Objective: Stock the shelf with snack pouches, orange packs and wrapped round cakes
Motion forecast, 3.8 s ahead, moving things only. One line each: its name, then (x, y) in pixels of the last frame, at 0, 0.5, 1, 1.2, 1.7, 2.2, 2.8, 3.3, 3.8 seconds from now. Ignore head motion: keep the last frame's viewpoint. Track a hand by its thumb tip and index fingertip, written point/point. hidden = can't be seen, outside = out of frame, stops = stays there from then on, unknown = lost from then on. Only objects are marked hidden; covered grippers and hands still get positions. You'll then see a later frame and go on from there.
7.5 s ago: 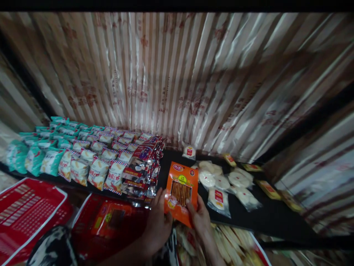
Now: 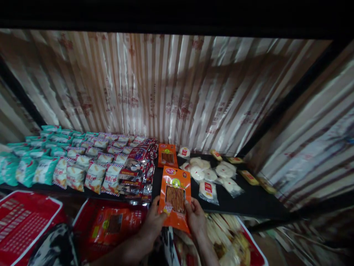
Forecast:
orange snack stick pack: (175, 198) (170, 169) (168, 161) stops
left hand: (169, 211)/(161, 196) (167, 183)/(166, 178) (166, 172)/(166, 169) (166, 169)/(166, 167) (167, 168)/(167, 166) (167, 167)/(168, 165) (167, 170)/(167, 166) (168, 171)/(166, 166) (170, 188)/(170, 181)
right hand: (185, 200)/(184, 200) (179, 170)/(179, 169) (176, 163)/(177, 161) (176, 161)/(176, 159) (177, 161)/(175, 160) (177, 161)/(175, 161) (177, 162)/(175, 162) (178, 163)/(176, 163) (174, 162)/(175, 158)

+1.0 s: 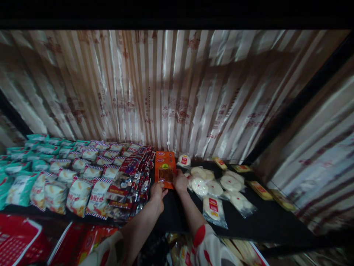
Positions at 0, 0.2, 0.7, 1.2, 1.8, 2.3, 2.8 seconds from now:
left hand: (163, 186)/(163, 183) (162, 183)/(163, 180) (164, 181)/(165, 179) (164, 180)/(165, 178) (164, 183)/(164, 178) (165, 185)/(164, 178) (168, 208)/(167, 198)

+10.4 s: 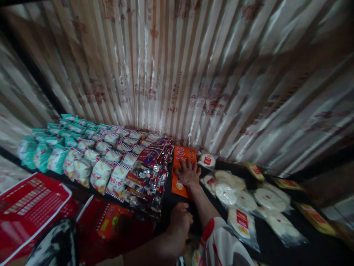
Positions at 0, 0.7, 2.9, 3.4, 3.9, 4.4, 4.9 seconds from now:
orange snack stick pack: (115, 223) (115, 223) (94, 236) (80, 259) outside (185, 210) (186, 188)
left hand: (191, 216)/(188, 203) (155, 255)/(152, 264) (103, 237)/(103, 243) unknown
right hand: (175, 168)/(181, 160) (176, 191)/(178, 183) outside/(91, 265) outside outside (198, 212)/(197, 211) (198, 189)/(201, 182)

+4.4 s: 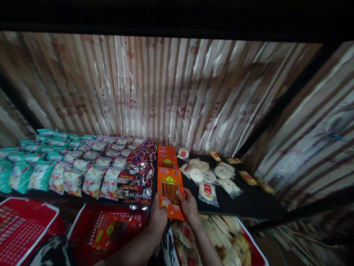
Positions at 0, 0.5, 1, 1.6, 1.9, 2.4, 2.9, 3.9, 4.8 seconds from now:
orange snack stick pack: (170, 193) (170, 177) stops
left hand: (165, 207)/(162, 192) (166, 187)/(166, 180) unknown
right hand: (179, 190)/(179, 190) (178, 176)/(180, 170) (176, 173)/(178, 169) (176, 171)/(177, 168) (166, 168)/(169, 161) stops

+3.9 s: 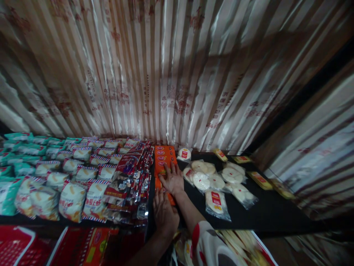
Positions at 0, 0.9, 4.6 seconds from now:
orange snack stick pack: (100, 247) (100, 247) outside
right hand: (160, 175)/(166, 164) (161, 172)/(165, 164) outside

